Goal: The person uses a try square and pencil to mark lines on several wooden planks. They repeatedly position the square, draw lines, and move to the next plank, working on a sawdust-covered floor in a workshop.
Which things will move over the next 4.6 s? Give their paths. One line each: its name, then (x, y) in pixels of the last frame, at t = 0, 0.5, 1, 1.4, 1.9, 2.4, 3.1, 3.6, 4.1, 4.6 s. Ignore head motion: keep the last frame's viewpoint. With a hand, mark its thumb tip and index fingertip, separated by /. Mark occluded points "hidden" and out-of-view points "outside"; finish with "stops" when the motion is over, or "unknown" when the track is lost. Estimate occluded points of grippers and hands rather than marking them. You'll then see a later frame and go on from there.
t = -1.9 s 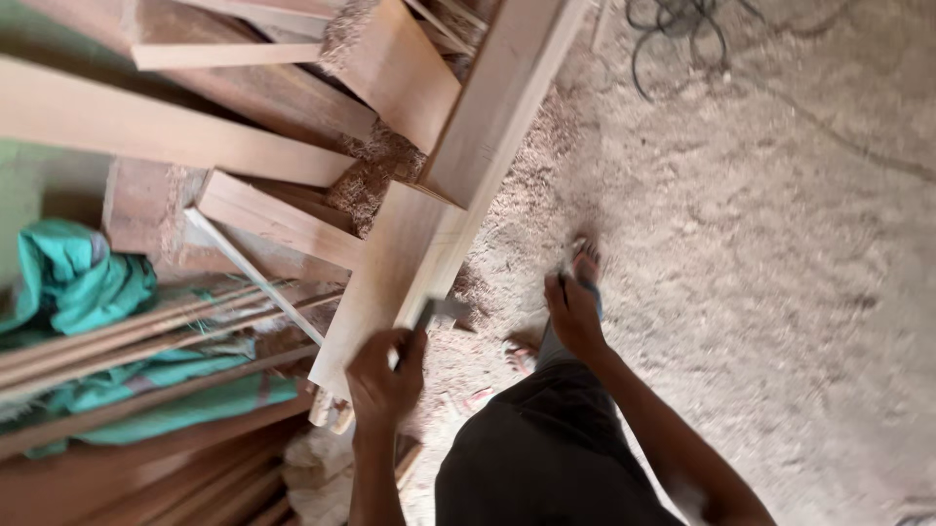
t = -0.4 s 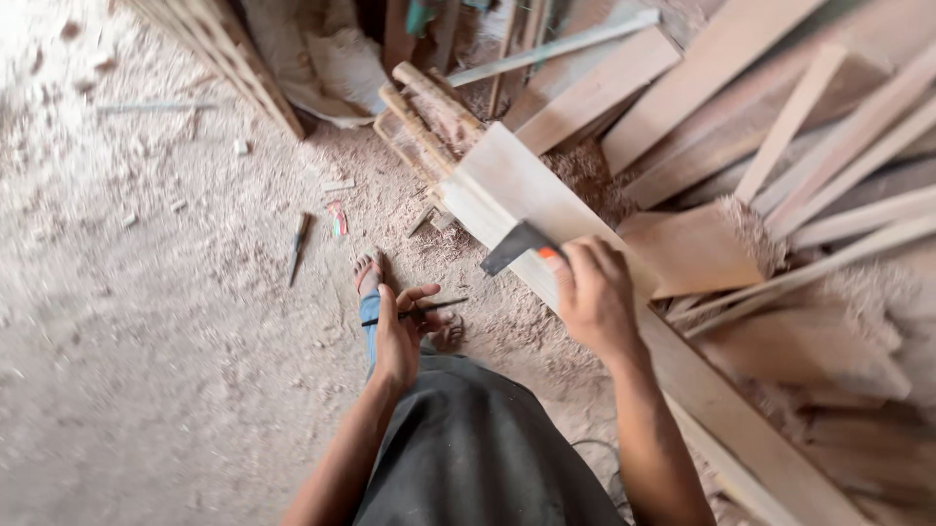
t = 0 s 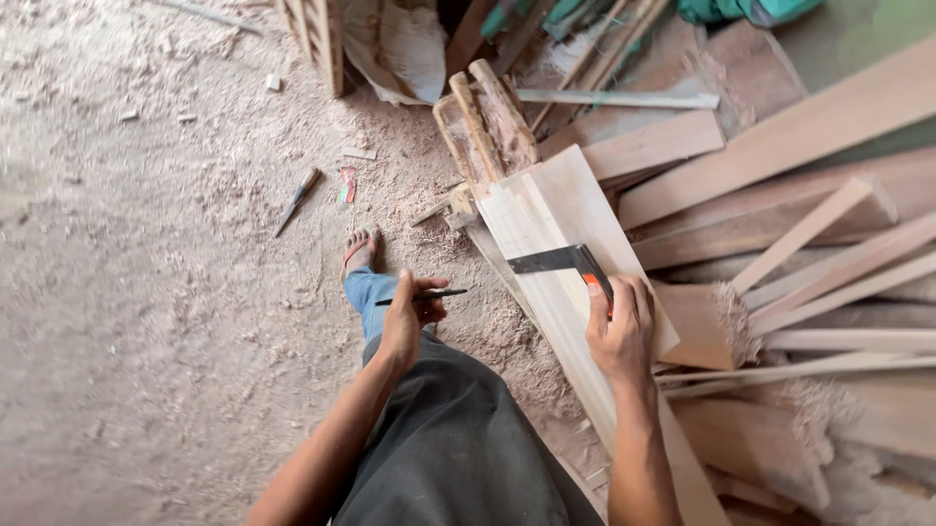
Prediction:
steel try square with orange and black handle: (573, 259) (563, 255) (552, 257) (548, 263) stops
black pencil: (424, 297) (451, 300) (451, 300) (484, 270) (470, 275) (466, 279) (445, 262) (438, 275) (463, 262) (480, 260)
left hand: (404, 270)/(444, 283) (461, 287)/(477, 293) (466, 291)/(475, 287) (507, 258)/(521, 246) (482, 258)/(493, 253) (479, 264)/(485, 259) (463, 253)/(472, 253) (455, 265)/(464, 264) (481, 250)/(485, 245) (497, 255)/(506, 236)
right hand: (594, 285)/(605, 280) (576, 284)/(593, 284) (563, 286)/(580, 294) (557, 294)/(573, 303) (553, 294)/(570, 305) (556, 298)/(573, 308) (558, 293)/(573, 300) (554, 289)/(569, 296) stops

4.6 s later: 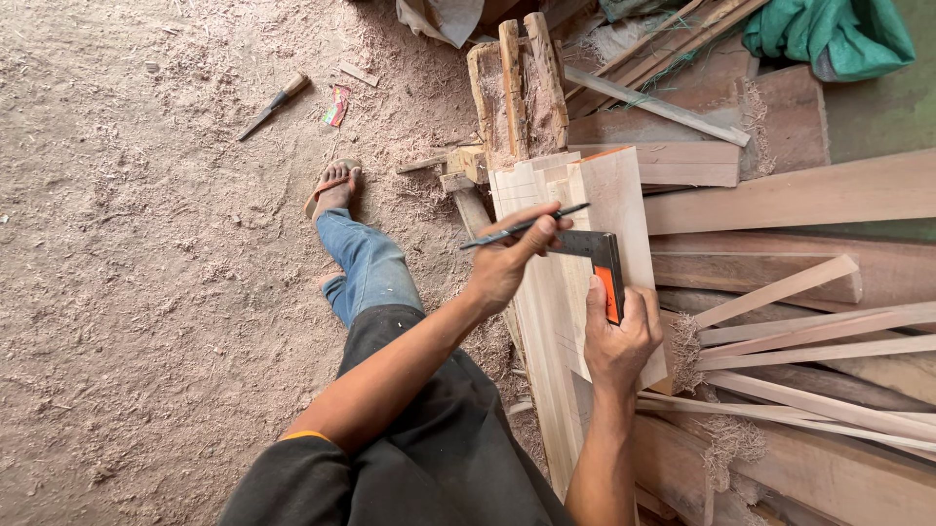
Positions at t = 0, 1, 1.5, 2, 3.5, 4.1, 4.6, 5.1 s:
steel try square with orange and black handle: (597, 247) (598, 246) (607, 255) (595, 220) (600, 223) (610, 233) (593, 277) (488, 238)
black pencil: (524, 226) (492, 239) (542, 228) (462, 237) (498, 226) (556, 214) (532, 275) (504, 279)
left hand: (548, 227)/(559, 208) (519, 224)/(528, 222) (576, 227)/(584, 220) (497, 227)/(502, 227) (526, 207)/(534, 202) (587, 210)/(590, 212) (542, 282)/(557, 316) (521, 274)/(531, 253)
right hand: (596, 282)/(608, 295) (598, 283)/(610, 297) (597, 285)/(613, 300) (598, 254)/(610, 268) (599, 259)/(614, 273) (598, 258)/(615, 272) (595, 317)/(599, 332) (550, 352)/(552, 345)

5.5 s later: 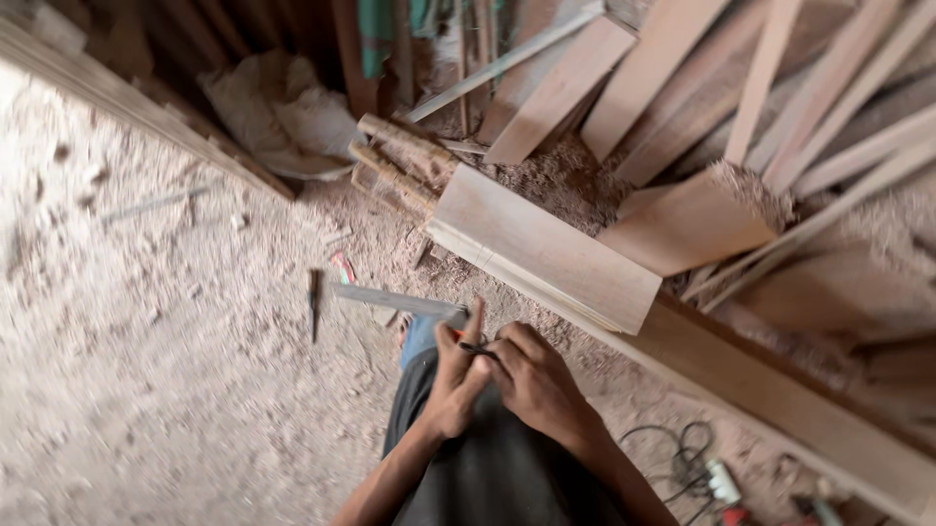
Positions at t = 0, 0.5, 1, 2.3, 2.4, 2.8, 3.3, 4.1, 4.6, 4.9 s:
steel try square with orange and black handle: (417, 305) (394, 205) (417, 186) (787, 255) (810, 261) (803, 283) (857, 302) (676, 216) (586, 173) (679, 199)
black pencil: (475, 348) (687, 328) (691, 332) (925, 499) (889, 490) (851, 448) outside outside outside (849, 497)
short pale wooden plank: (546, 248) (546, 248) (582, 271) (785, 378) (782, 377) (760, 370) (808, 362) (753, 272) (518, 250) (490, 232)
left hand: (492, 359)/(475, 304) (447, 251)/(446, 210) (472, 279)/(479, 243) (747, 407)/(800, 343) (746, 403)/(822, 352) (739, 394)/(821, 356) (808, 416)/(874, 343) (798, 377)/(829, 293) (531, 288)/(595, 251) (640, 325)/(689, 277)
right hand: (489, 357)/(496, 353) (674, 320)/(672, 318) (687, 333)/(670, 332) (921, 468)/(900, 449) (879, 453)/(862, 435) (850, 424)/(845, 420) (895, 523)/(882, 501) outside (855, 515)/(849, 501) (845, 458)/(842, 448)

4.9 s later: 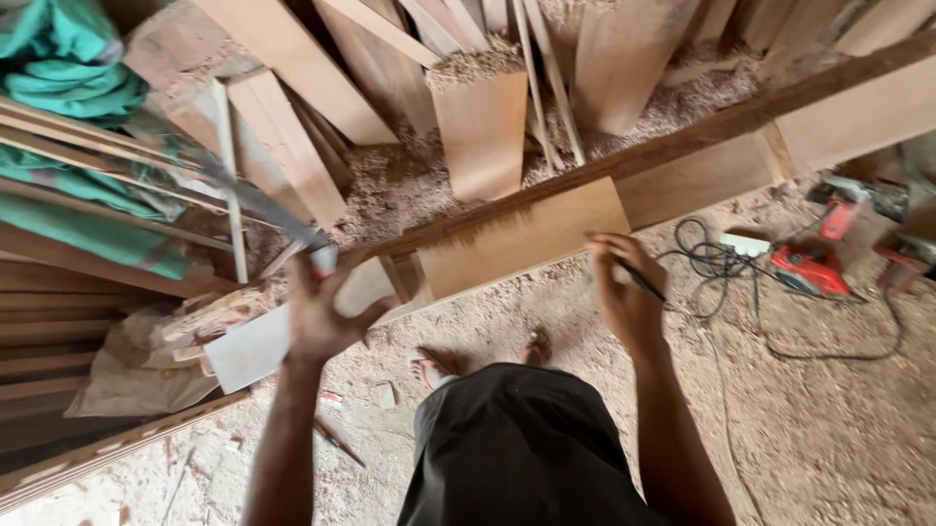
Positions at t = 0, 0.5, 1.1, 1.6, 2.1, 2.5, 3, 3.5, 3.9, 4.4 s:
steel try square with orange and black handle: (281, 219) (459, 166) hidden hidden (510, 156) (603, 211) (623, 176) (624, 174) (620, 173) (615, 164)
black pencil: (632, 272) (572, 250) (640, 280) (663, 275) (750, 322) (659, 278) (668, 242) (672, 238) (663, 238) (687, 179)
short pale wooden plank: (524, 238) (545, 236) (557, 200) (542, 203) (584, 215) (559, 220) stops
left hand: (390, 307)/(362, 251) (511, 281)/(532, 199) (500, 265)/(504, 183) (503, 277)/(511, 179) (579, 241)/(573, 178) (641, 291)/(664, 252) (624, 268)/(640, 219) (627, 270)/(625, 226) (621, 270)/(626, 224) (620, 273)/(627, 223)
right hand: (599, 247)/(598, 238) (551, 237)/(552, 230) (615, 254)/(604, 233) (627, 218)/(614, 209) (737, 288)/(731, 278) (638, 276)/(617, 288) (636, 238)/(627, 245) (643, 236)/(631, 252) (640, 236)/(623, 245) (668, 165)/(650, 181)

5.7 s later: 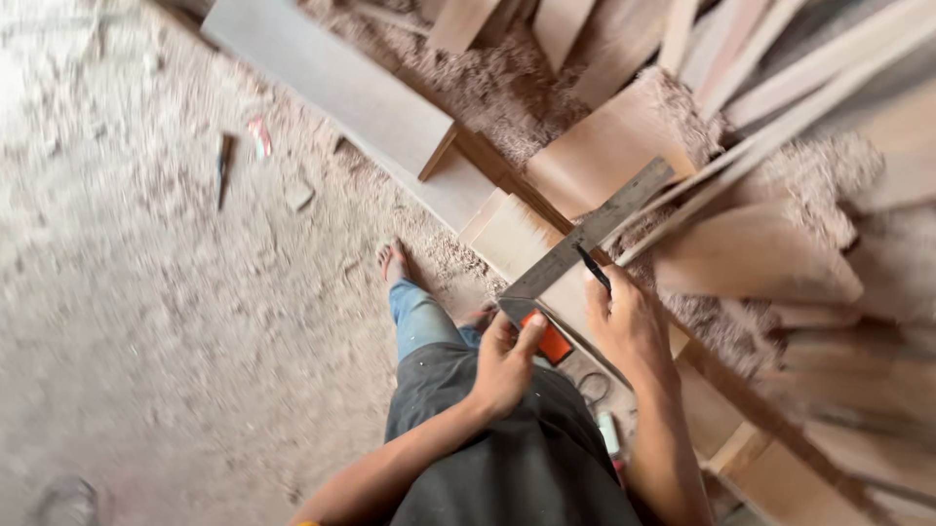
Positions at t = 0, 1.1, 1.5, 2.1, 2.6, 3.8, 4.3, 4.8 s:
steel try square with orange and black handle: (563, 256) (552, 249) (532, 282) (551, 242) (531, 229) (519, 244) (537, 228) (607, 294)
black pencil: (594, 269) (589, 268) (556, 237) (593, 250) (609, 253) (549, 178) (565, 263) (717, 333)
left hand: (538, 320)/(544, 309) (548, 302)/(548, 300) (547, 301)/(543, 300) (543, 297)/(540, 290) (522, 284)/(527, 284) (524, 282)/(522, 277) (530, 288)/(525, 287) (612, 361)/(593, 357)
right hand: (591, 276)/(594, 284) (577, 270)/(583, 277) (535, 239)/(536, 249) (587, 236)/(573, 252) (603, 240)/(583, 255) (513, 195)/(519, 211) (544, 250)/(537, 273) (699, 325)/(695, 318)

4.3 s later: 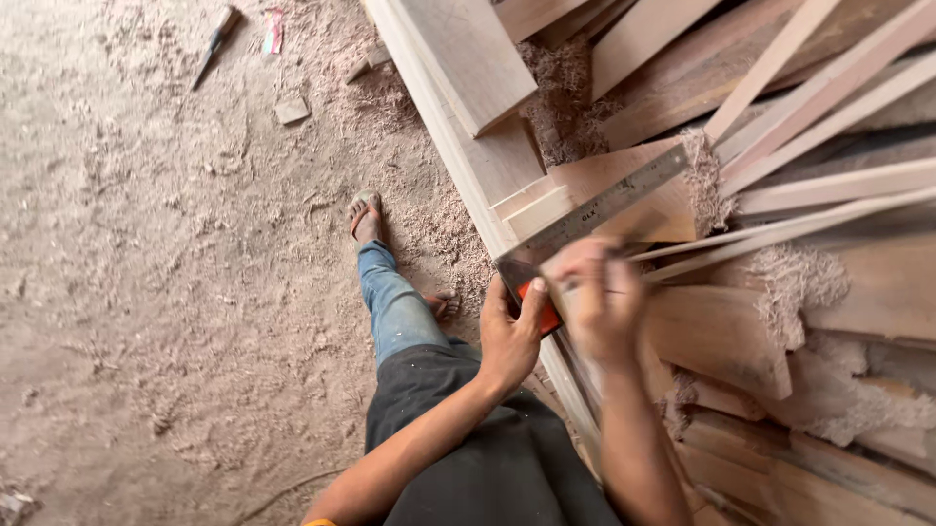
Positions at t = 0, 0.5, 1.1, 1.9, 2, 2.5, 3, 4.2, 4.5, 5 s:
steel try square with orange and black handle: (570, 229) (630, 318) (551, 186) (602, 262) (611, 263) (586, 265) (565, 247) (548, 254) (512, 276) (502, 280)
black pencil: (604, 272) (706, 392) (623, 338) (666, 354) (655, 342) (642, 320) (637, 297) (781, 258) (581, 220) (626, 233)
left hand: (541, 287)/(534, 284) (611, 387)/(599, 377) (544, 273)/(518, 264) (628, 357)/(620, 306) (645, 354)/(643, 286) (656, 318)/(673, 284) (661, 316)/(642, 273) (658, 316)/(645, 268) (651, 307)/(645, 268) (642, 323)/(652, 264)
right hand: (590, 251)/(567, 273) (694, 379)/(687, 371) (614, 368)/(625, 339) (646, 350)/(643, 313) (646, 338)/(647, 301) (631, 326)/(632, 297) (629, 303)/(627, 281) (735, 250)/(712, 254) (558, 208)/(569, 236) (591, 235)/(585, 237)

